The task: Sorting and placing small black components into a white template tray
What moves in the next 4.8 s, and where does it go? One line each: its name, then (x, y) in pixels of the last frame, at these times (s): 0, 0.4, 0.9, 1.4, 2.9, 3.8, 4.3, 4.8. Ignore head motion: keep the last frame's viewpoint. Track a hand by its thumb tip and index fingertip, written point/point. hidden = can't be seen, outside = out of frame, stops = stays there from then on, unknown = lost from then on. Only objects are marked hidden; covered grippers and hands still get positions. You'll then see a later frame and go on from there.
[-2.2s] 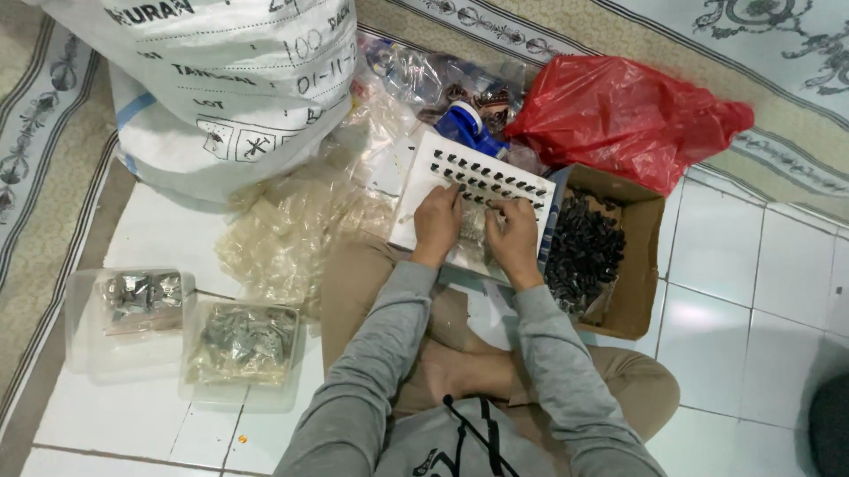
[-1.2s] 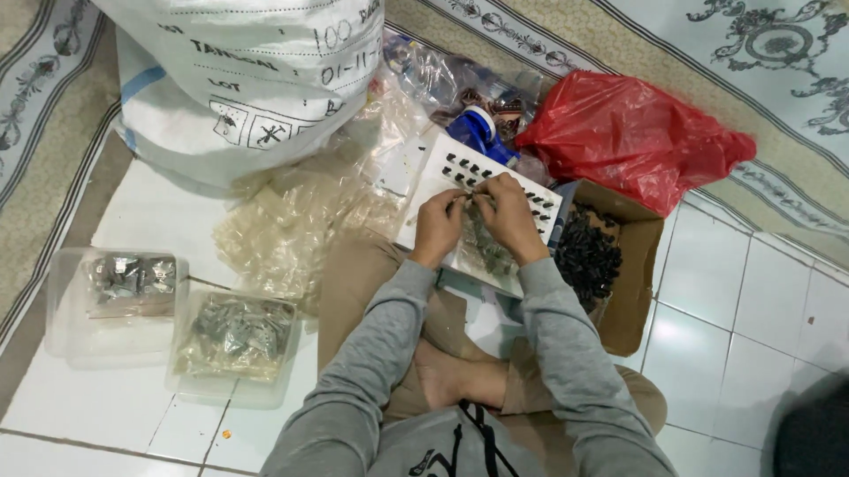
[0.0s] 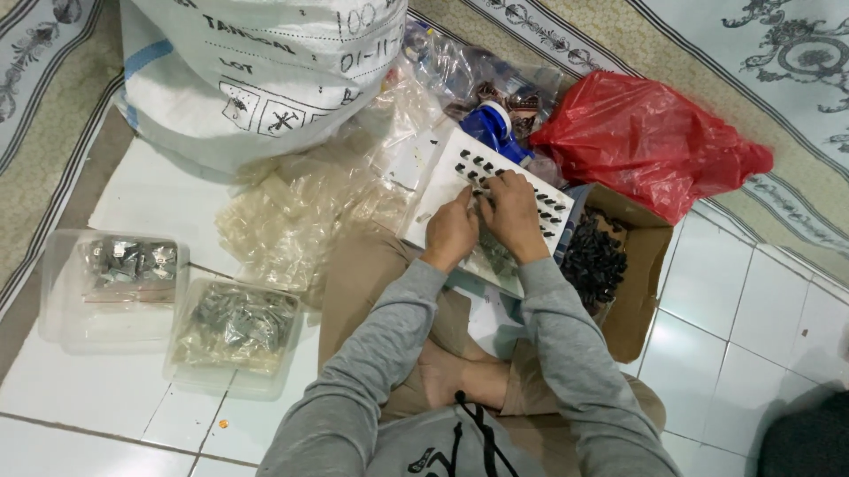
small black component: hidden hidden hidden hidden hidden (601, 291) (522, 287) (506, 283)
left hand: (472, 212)/(471, 190) (487, 211)/(478, 223) (570, 288)/(572, 285) (581, 262)/(590, 254) (558, 277)/(556, 273) (585, 291)/(579, 283) (498, 287)/(497, 274) (504, 289)/(503, 275)
right hand: (483, 202)/(486, 189) (549, 243)/(554, 235) (561, 315)/(566, 312) (569, 293)/(563, 294) (560, 281)/(555, 282) (600, 293)/(596, 287) (528, 291)/(524, 286) (513, 285)/(513, 279)

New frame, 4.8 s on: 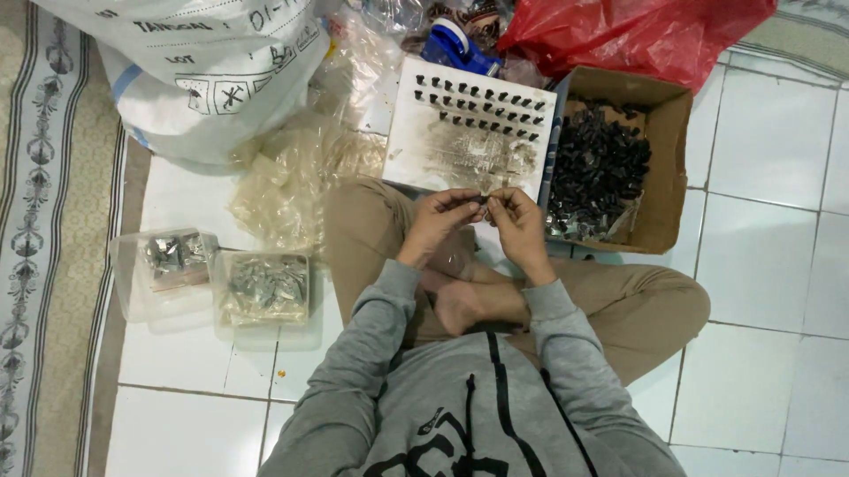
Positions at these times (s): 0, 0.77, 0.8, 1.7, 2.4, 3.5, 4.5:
small black component: (483, 200) (485, 198) (485, 198) (446, 162) (426, 113) stops
left hand: (479, 206)/(478, 192) (482, 203)/(482, 194) (481, 203)/(480, 195) (443, 163)/(443, 158) (438, 152)/(421, 119) (434, 141)/(433, 155) (586, 196)/(587, 185)
right hand: (491, 200)/(491, 195) (492, 202)/(489, 199) (491, 202)/(489, 199) (442, 167)/(444, 159) (432, 116)/(431, 108) (514, 93)/(517, 88) (592, 209)/(591, 204)

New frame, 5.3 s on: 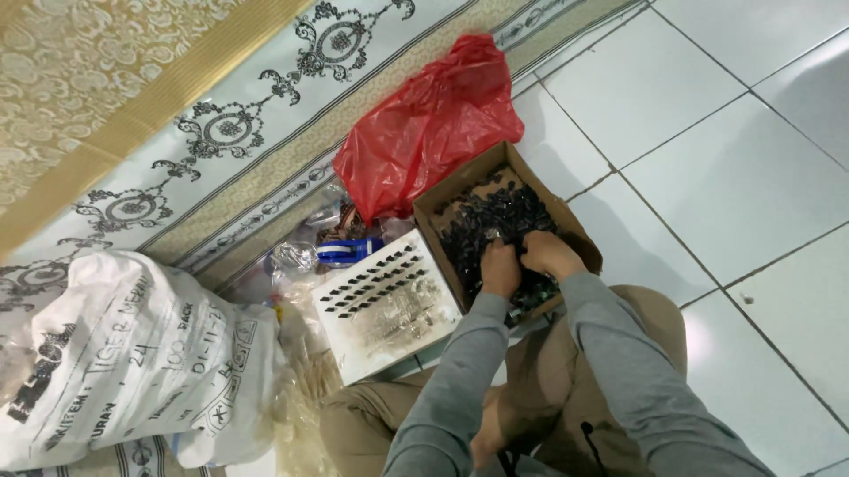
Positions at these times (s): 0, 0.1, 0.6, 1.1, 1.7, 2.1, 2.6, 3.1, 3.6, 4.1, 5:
small black component: hidden hidden hidden hidden hidden (499, 260) (422, 340) (407, 353) (407, 347) (348, 334) (336, 318)
left hand: (509, 258)/(509, 256) (506, 259)/(507, 259) (512, 257)/(517, 251) (510, 261)/(514, 256) (501, 268)/(506, 271) (457, 307)/(463, 300) (407, 353)/(406, 342) (408, 353)/(406, 344) (404, 349)/(402, 340) (356, 352)/(342, 338) (360, 337)/(339, 318)
right hand: (519, 257)/(525, 246) (520, 256)/(524, 247) (518, 254)/(519, 252) (520, 256)/(520, 256) (526, 252)/(526, 258) (497, 266)/(497, 262) (424, 342)/(423, 339) (406, 356)/(406, 356) (410, 349)/(409, 347) (350, 333)/(347, 329) (339, 318)/(338, 315)

